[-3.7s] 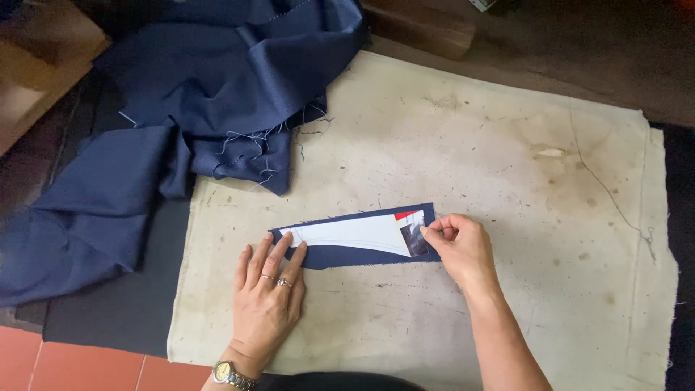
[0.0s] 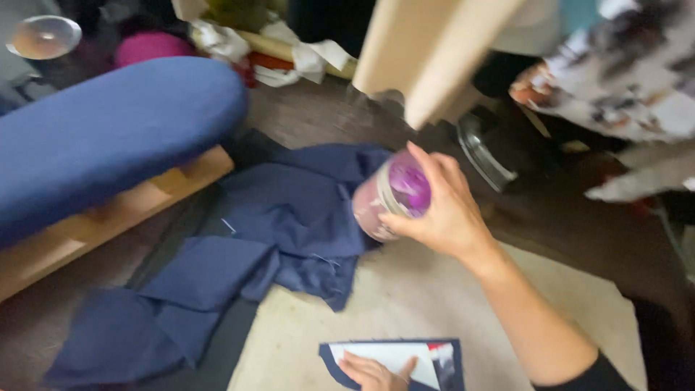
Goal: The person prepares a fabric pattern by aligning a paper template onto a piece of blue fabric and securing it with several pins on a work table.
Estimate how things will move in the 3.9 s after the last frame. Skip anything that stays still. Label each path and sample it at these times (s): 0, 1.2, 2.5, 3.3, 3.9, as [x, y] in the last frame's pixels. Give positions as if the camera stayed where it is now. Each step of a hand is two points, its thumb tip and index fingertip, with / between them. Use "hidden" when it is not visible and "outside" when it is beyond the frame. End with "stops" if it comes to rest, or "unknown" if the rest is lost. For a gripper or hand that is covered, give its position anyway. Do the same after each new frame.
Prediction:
tin can with purple perforated top: [391, 195] [448, 234] stops
small white tailor's chalk: hidden [464, 244] [420, 339] [341, 332] hidden
left hand: [415, 356]/[352, 358] outside/[422, 354] outside/[425, 357] outside/[412, 354] outside/[391, 363]
right hand: [383, 223]/[410, 145] [463, 246]/[469, 246] [423, 340]/[416, 334] [344, 328]/[344, 330] [346, 335]/[352, 335]

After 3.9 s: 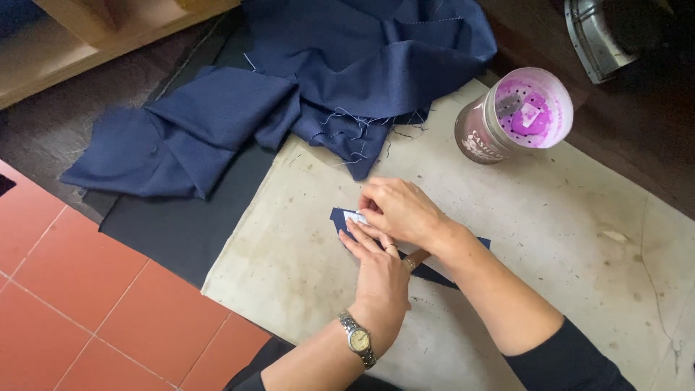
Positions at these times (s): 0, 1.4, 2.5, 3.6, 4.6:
small white tailor's chalk: hidden [349, 213] hidden [421, 225] [490, 243]
left hand: [410, 298]/[406, 253] [409, 295]/[414, 255] [418, 309]/[440, 248] [421, 313]/[445, 243] [419, 320]/[451, 245]
right hand: [363, 209]/[369, 212] [353, 212]/[359, 211] [390, 216]/[395, 220] [434, 225]/[433, 230] [498, 244]/[504, 249]

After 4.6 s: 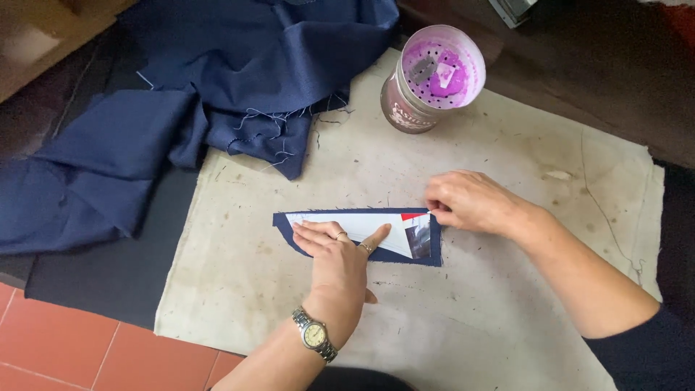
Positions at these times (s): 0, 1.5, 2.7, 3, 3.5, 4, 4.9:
small white tailor's chalk: [429, 212] [271, 235] hidden hidden hidden [397, 216] [408, 239]
left hand: [377, 304]/[391, 222] [359, 262]/[378, 223] [371, 273]/[376, 224] [365, 269]/[377, 225] [363, 263]/[377, 222] [392, 307]/[386, 227] [301, 234]/[307, 237]
right hand: [437, 210]/[444, 214] [272, 231]/[274, 226] [282, 229]/[285, 229] [282, 230]/[285, 226] [272, 196]/[273, 201] [395, 220]/[400, 217] [410, 245]/[412, 240]

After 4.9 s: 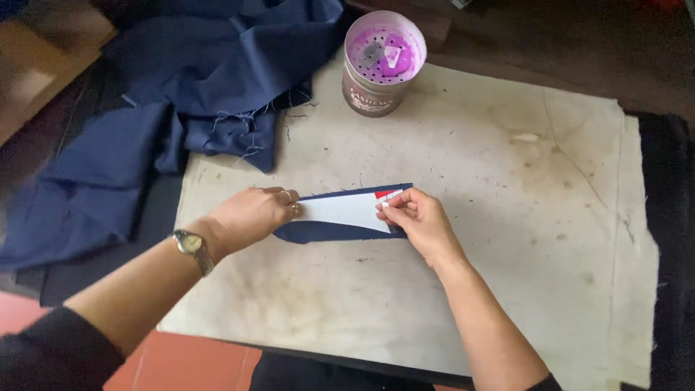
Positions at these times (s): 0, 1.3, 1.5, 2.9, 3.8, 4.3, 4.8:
small white tailor's chalk: [381, 206] [283, 211] [277, 211] [283, 210] [329, 217] [342, 219] [355, 220]
left hand: [284, 216]/[289, 217] [275, 207]/[341, 210] [274, 205]/[341, 209] [272, 204]/[337, 207] [276, 206]/[339, 210] [274, 207]/[342, 212] [279, 198]/[348, 212]
right hand: [384, 211]/[385, 208] [292, 222]/[285, 216] [279, 217]/[278, 215] [284, 218]/[282, 214] [343, 228]/[328, 216] [352, 226]/[343, 220] [360, 226]/[346, 220]

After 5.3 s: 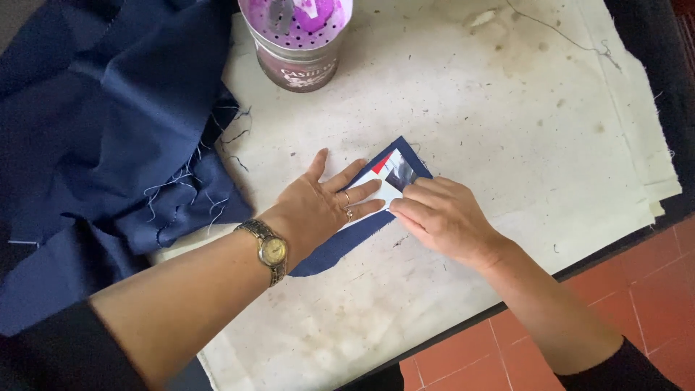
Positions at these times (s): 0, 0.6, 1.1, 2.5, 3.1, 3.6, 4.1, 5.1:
small white tailor's chalk: [388, 209] hidden hidden [420, 194] [435, 188] [434, 193] [427, 194] [413, 213]
left hand: [290, 238]/[377, 209] [305, 223]/[378, 203] [312, 227]/[371, 214] [319, 240]/[385, 214] [327, 229]/[394, 211] [327, 225]/[395, 211] [331, 221]/[394, 213] [340, 218]/[397, 213]
right hand: [401, 207]/[395, 213] [414, 203]/[408, 207] [416, 204]/[415, 204] [426, 198]/[425, 199] [442, 194]/[440, 188] [431, 198]/[433, 193] [433, 199]/[428, 206] [422, 215]/[419, 224]

